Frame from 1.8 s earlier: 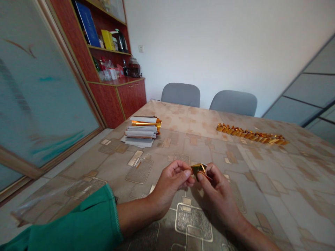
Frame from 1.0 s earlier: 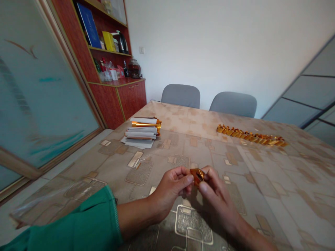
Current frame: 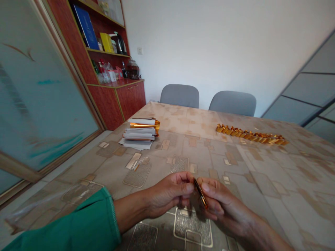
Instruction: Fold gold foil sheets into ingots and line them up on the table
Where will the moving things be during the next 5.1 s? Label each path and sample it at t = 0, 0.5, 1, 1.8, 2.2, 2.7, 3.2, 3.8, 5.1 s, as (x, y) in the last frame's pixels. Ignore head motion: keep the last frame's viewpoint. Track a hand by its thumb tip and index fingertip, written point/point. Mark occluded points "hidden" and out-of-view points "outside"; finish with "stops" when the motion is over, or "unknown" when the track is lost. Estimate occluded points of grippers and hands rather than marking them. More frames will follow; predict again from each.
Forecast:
folded gold foil ingot: (200, 192) (200, 191) (199, 189) (199, 192) (200, 194) (198, 195) (197, 191) (196, 189) (192, 191)
left hand: (197, 188)/(193, 188) (198, 186)/(196, 191) (196, 185)/(194, 188) (195, 188)/(196, 182) (197, 191)/(193, 187) (195, 190)/(194, 185) (194, 185)/(192, 181) (194, 184)/(190, 180) (196, 191)/(188, 184)
right hand: (202, 184)/(205, 199) (204, 183)/(203, 191) (205, 184)/(204, 191) (205, 191)/(199, 195) (204, 189)/(200, 196) (203, 189)/(196, 194) (199, 184)/(201, 194) (198, 184)/(198, 192) (194, 184)/(198, 196)

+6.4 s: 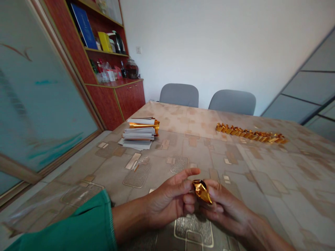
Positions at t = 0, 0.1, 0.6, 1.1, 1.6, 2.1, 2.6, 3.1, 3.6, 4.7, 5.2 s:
folded gold foil ingot: (202, 192) (201, 196) (201, 195) (199, 202) (198, 195) (195, 186) (195, 190) (192, 185) (196, 197) (196, 176) (196, 179)
right hand: (209, 191)/(204, 199) (210, 192)/(204, 199) (211, 191)/(205, 197) (209, 201)/(201, 198) (203, 183)/(211, 207) (212, 174)/(204, 180) (200, 186)/(201, 185) (208, 191)/(201, 185) (205, 200)/(202, 202) (203, 182)/(206, 188) (200, 187)/(204, 196)

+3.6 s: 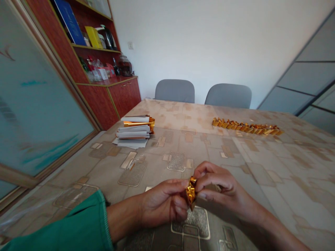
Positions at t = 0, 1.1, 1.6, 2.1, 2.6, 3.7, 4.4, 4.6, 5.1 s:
folded gold foil ingot: (191, 192) (192, 171) (191, 175) (189, 174) (189, 171) (192, 185) (192, 192) (191, 186) (191, 190)
left hand: (189, 185)/(192, 187) (193, 183)/(193, 172) (193, 185)/(193, 183) (191, 182)/(193, 169) (189, 176)/(189, 168) (189, 182)/(191, 175) (190, 183)/(192, 173) (188, 181)/(189, 171) (191, 184)/(192, 177)
right hand: (200, 195)/(196, 197) (198, 177)/(201, 182) (196, 182)/(200, 191) (194, 181)/(196, 190) (194, 181)/(195, 177) (196, 173)/(196, 191) (196, 176)/(198, 197) (196, 179)/(188, 191) (194, 180)/(195, 199)

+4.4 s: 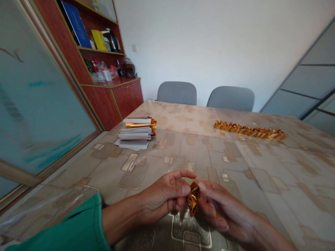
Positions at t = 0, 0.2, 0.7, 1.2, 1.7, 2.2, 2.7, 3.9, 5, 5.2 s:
folded gold foil ingot: (194, 197) (191, 191) (190, 194) (188, 192) (188, 192) (190, 189) (195, 192) (191, 178) (203, 156) (209, 140)
left hand: (192, 188)/(194, 178) (189, 186)/(191, 175) (193, 190)/(194, 182) (190, 180)/(193, 182) (190, 182)/(193, 181) (191, 187)/(193, 178) (194, 190)/(195, 182) (190, 181)/(185, 175) (188, 183)/(187, 175) (190, 185)/(188, 179)
right hand: (198, 181)/(200, 203) (198, 184)/(190, 196) (196, 185)/(197, 205) (195, 184)/(207, 210) (196, 184)/(203, 207) (201, 185)/(190, 193) (189, 190)/(187, 193) (192, 188)/(191, 185) (207, 161)/(204, 160) (210, 144)/(210, 142)

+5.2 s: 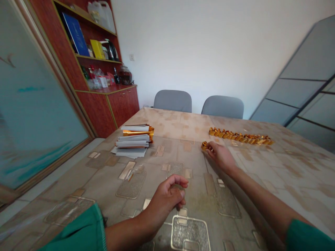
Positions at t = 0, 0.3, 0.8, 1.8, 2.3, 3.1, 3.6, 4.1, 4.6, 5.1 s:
folded gold foil ingot: (205, 146) (203, 135) (207, 132) stops
gold foil sheet with white back: (136, 129) (136, 129) (136, 129) (136, 129) (136, 129) (139, 129) (139, 125) (140, 121) (157, 121) (203, 178)
left hand: (188, 191)/(186, 185) (189, 192)/(186, 188) (190, 193)/(186, 189) (189, 195)/(186, 190) (189, 192)/(190, 191) (124, 128)/(129, 128) (123, 122)/(128, 115) (124, 112)/(123, 113) (135, 119)/(135, 119) (186, 184)/(186, 174)
right hand: (206, 150)/(206, 149) (203, 138)/(204, 133) (206, 131)/(208, 127) (208, 132)/(209, 127) (208, 134)/(204, 134) (201, 185)/(195, 191) (204, 186)/(197, 189) (202, 183)/(196, 187) (206, 179)/(201, 164) (212, 169)/(209, 164)

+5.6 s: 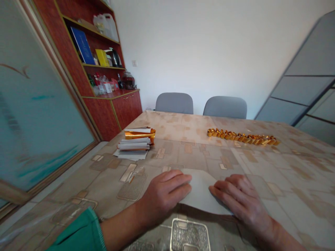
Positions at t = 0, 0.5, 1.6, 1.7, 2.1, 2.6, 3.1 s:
gold foil sheet with white back: (200, 190) (197, 212) (197, 199) stops
left hand: (188, 194)/(191, 190) (179, 219)/(181, 221) (178, 195)/(181, 187) (178, 196)/(180, 188) (187, 204)/(189, 206) (192, 224)/(200, 202) (196, 245)/(206, 211)
right hand: (220, 197)/(210, 192) (224, 236)/(215, 230) (212, 199)/(218, 205) (212, 200)/(219, 205) (214, 200)/(219, 205) (213, 195)/(217, 204) (213, 195)/(216, 202)

